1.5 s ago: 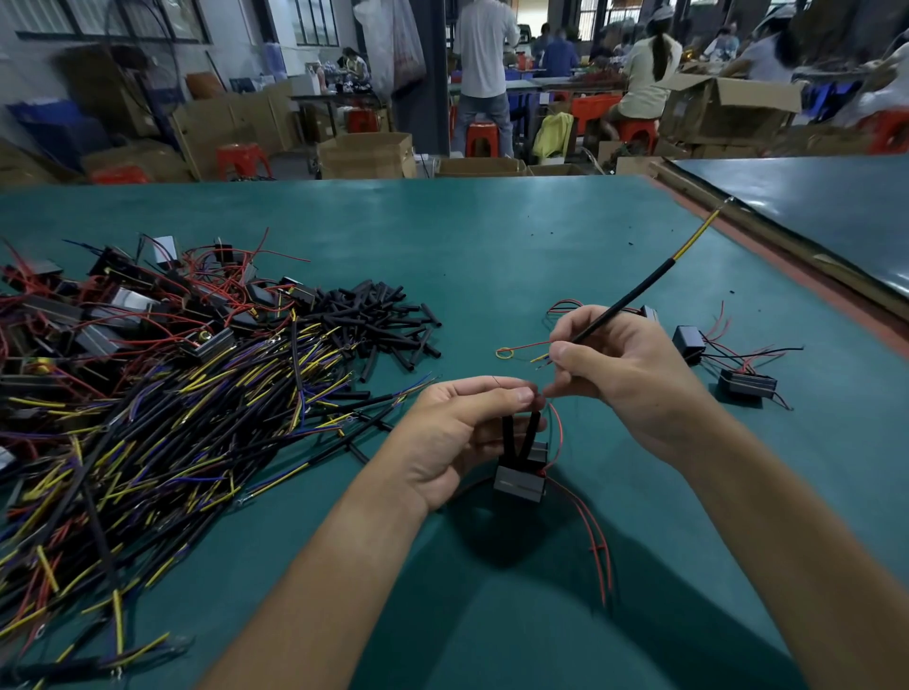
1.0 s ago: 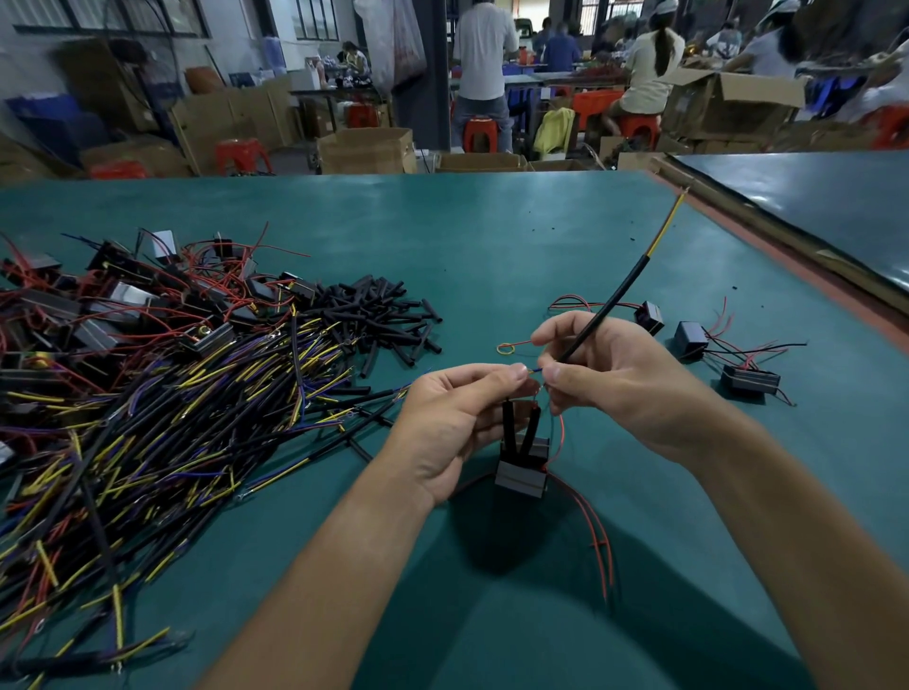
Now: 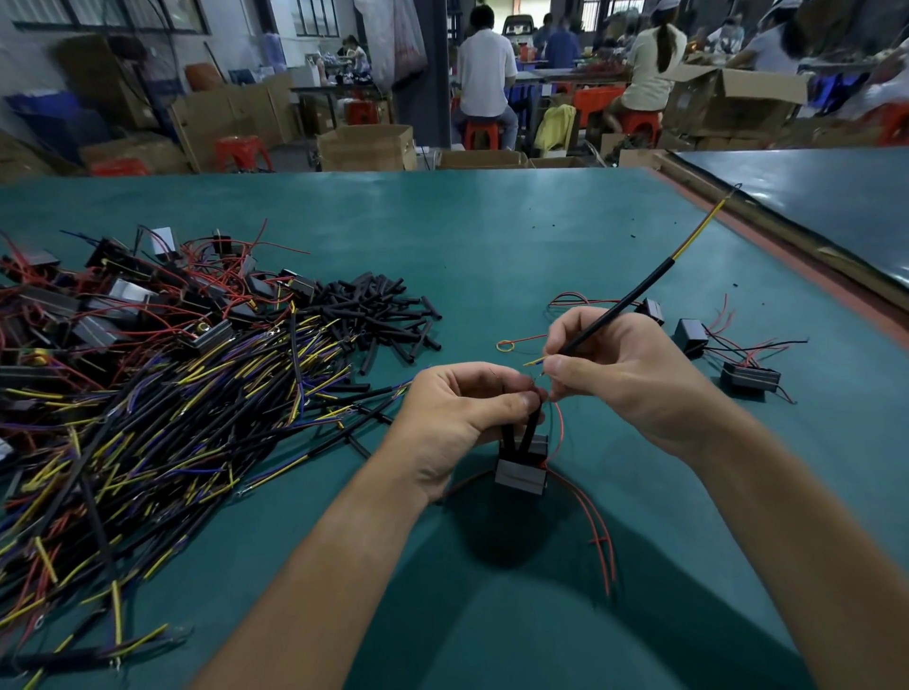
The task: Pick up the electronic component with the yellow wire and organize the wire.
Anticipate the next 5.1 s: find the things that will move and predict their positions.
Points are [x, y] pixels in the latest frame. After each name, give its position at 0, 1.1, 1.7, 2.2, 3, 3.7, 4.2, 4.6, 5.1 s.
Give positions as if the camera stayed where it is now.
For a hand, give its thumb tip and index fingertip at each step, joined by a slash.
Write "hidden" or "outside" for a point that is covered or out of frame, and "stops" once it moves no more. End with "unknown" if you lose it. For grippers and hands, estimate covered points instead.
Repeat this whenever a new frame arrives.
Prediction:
black sleeved cable with yellow wire: [631, 297] [585, 336] [578, 350] [583, 366] [578, 385] [583, 393] [589, 381] [602, 379] [643, 450]
left hand: [534, 407]/[533, 392] [522, 383]/[528, 383] [521, 382]/[527, 384] [518, 383]/[525, 384] [519, 386]/[531, 392] [519, 383]/[533, 399] [526, 381]/[527, 392] [536, 399]/[527, 401] [527, 410]/[535, 403]
right hand: [542, 365]/[550, 356] [528, 363]/[522, 368] [527, 377]/[534, 382] [523, 387]/[531, 383] [535, 381]/[538, 392] [527, 392]/[525, 393] [535, 381]/[530, 388] [555, 380]/[547, 391] [552, 393]/[550, 405]

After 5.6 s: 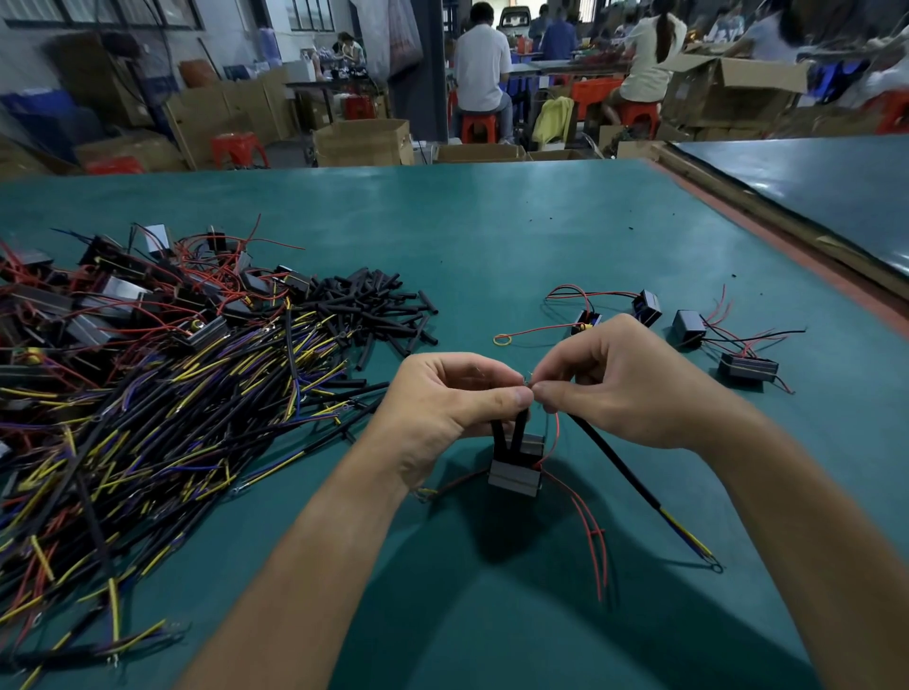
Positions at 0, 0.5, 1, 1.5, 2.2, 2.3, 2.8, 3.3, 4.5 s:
gray electronic modules with red wires and black sleeves: [516, 468] [516, 469] [520, 482] [519, 484] [518, 484] [517, 484] [518, 484] [515, 492] [509, 495]
black sleeved cable with yellow wire: [622, 468] [618, 432] [601, 401] [618, 420] [617, 425] [617, 426] [630, 448] [630, 447] [630, 488]
left hand: [533, 404]/[527, 393] [520, 390]/[532, 401] [523, 389]/[533, 399] [525, 402]/[532, 417] [528, 390]/[527, 398] [528, 390]/[521, 398] [537, 397]/[535, 409] [531, 407]/[537, 417] [531, 401]/[522, 407]
right hand: [533, 389]/[533, 405] [532, 386]/[534, 391] [533, 384]/[522, 384] [536, 394]/[543, 400] [540, 396]/[547, 401] [542, 395]/[551, 402] [540, 395]/[545, 404] [537, 400]/[539, 405] [544, 390]/[547, 412]

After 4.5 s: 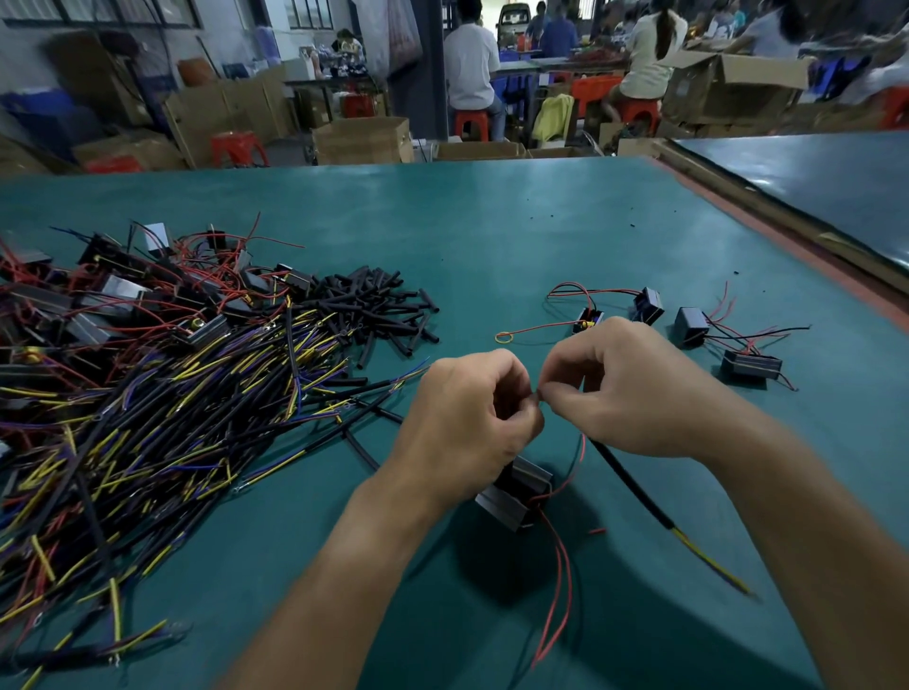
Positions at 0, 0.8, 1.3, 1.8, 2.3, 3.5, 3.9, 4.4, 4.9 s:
black sleeved cable with yellow wire: [635, 487] [652, 476] [659, 469] [628, 485] [648, 459] [632, 392] stops
left hand: [535, 399]/[526, 405] [541, 399]/[534, 411] [542, 403]/[538, 413] [543, 398]/[538, 410] [543, 403]/[534, 415] [532, 382]/[544, 396] [537, 389]/[545, 406] [542, 392]/[546, 416] [512, 425]/[510, 408]
right hand: [547, 388]/[551, 410] [543, 395]/[541, 409] [545, 399]/[545, 412] [539, 395]/[544, 411] [546, 397]/[540, 406] [543, 376]/[541, 376] [546, 380]/[542, 378] [543, 377]/[539, 371] [544, 375]/[535, 375]

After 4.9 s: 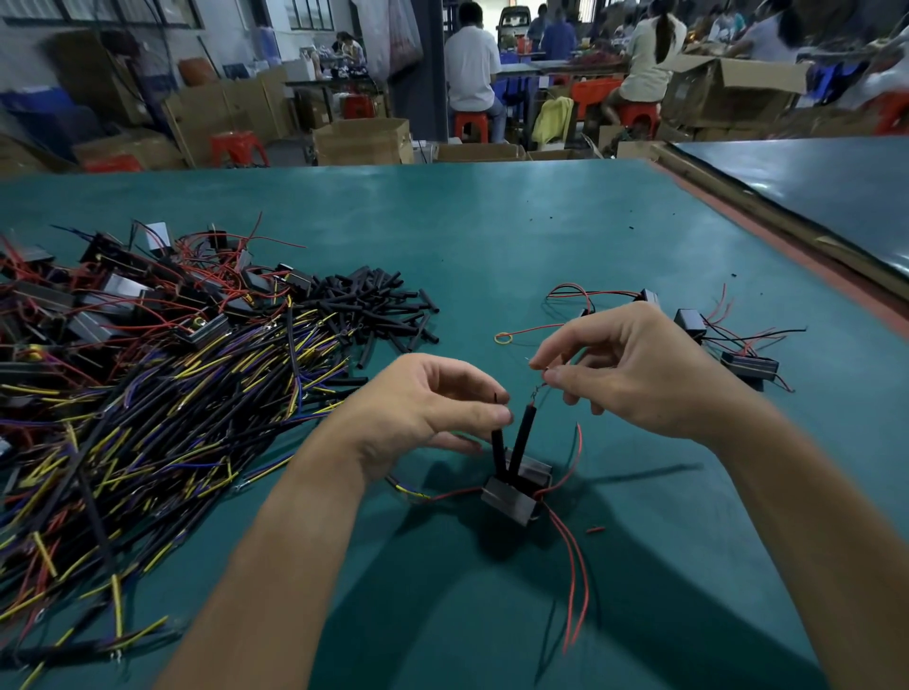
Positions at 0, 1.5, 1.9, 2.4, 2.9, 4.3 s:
black sleeved cable with yellow wire: [635, 387] [628, 370] [627, 371] [629, 370] [629, 371] [634, 380]
left hand: [511, 424]/[510, 407] [514, 390]/[525, 389] [513, 411]/[515, 398] [517, 391]/[520, 391] [532, 394]/[526, 393] [518, 388]/[525, 392]

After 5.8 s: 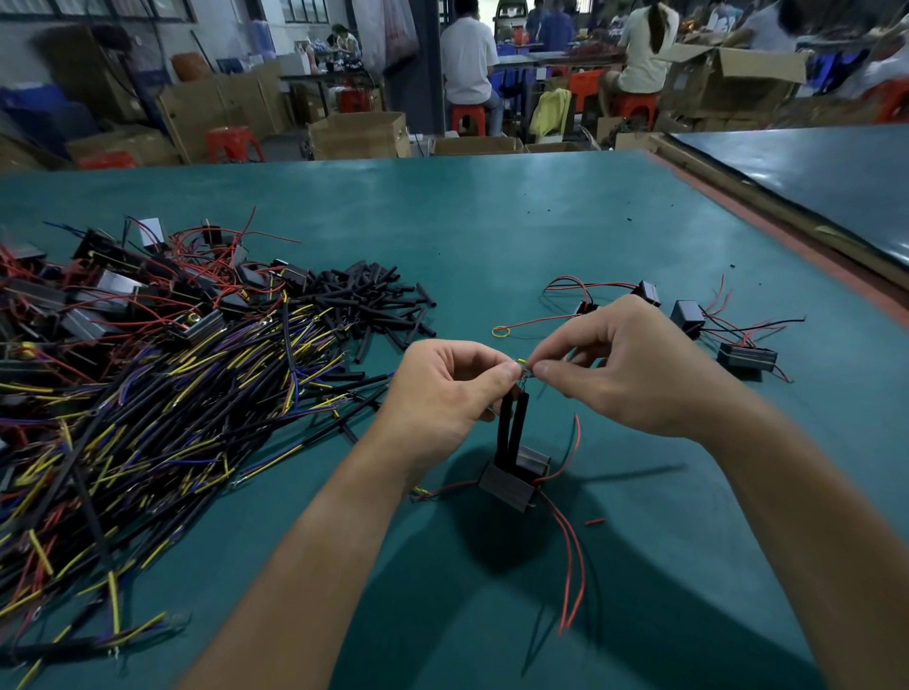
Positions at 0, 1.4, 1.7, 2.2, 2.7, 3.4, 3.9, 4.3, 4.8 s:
black sleeved cable with yellow wire: [629, 367] [618, 359] [615, 359] [614, 354] [611, 358] [608, 355] [607, 354] [602, 358] [618, 419]
left hand: [515, 366]/[523, 381] [510, 352]/[510, 369] [505, 356]/[502, 366] [504, 347]/[511, 365] [512, 355]/[517, 372] [511, 362]/[506, 372] [513, 357]/[507, 367] [518, 360]/[511, 370] [526, 366]/[519, 376]
right hand: [533, 360]/[529, 374] [538, 362]/[535, 362] [542, 368]/[538, 372] [531, 362]/[534, 361] [533, 367]/[544, 369] [532, 360]/[532, 369] [531, 353]/[524, 367] [530, 357]/[530, 376] [545, 373]/[534, 396]

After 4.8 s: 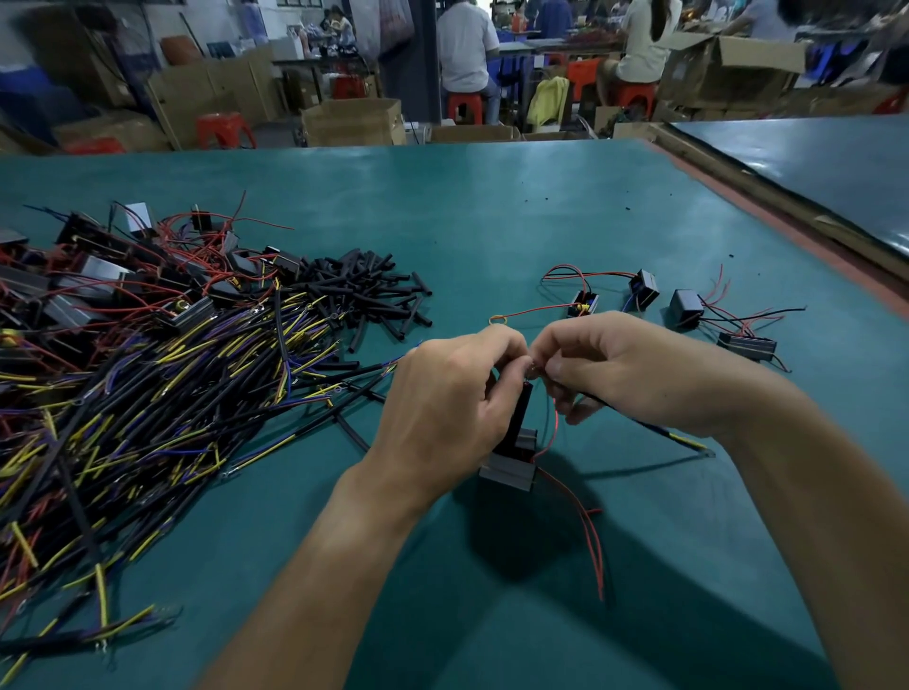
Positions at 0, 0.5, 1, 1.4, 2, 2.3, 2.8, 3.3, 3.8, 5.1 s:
black sleeved cable with yellow wire: [618, 408] [612, 355] [615, 351] [613, 359] [612, 352] [612, 352] [612, 355] [614, 355] [605, 354] [615, 360]
left hand: [525, 354]/[518, 365] [517, 351]/[512, 362] [515, 345]/[516, 361] [525, 354]/[520, 365] [514, 351]/[524, 366] [516, 373]/[523, 365] [521, 370]/[517, 369] [522, 365]/[525, 370] [518, 372]/[523, 380] [519, 364]/[529, 373]
right hand: [544, 361]/[533, 385] [539, 342]/[533, 360] [529, 348]/[529, 361] [526, 357]/[533, 376] [528, 349]/[533, 365] [533, 346]/[536, 367] [526, 351]/[523, 368] [534, 343]/[523, 363] [529, 357]/[530, 380] [535, 361]/[535, 369]

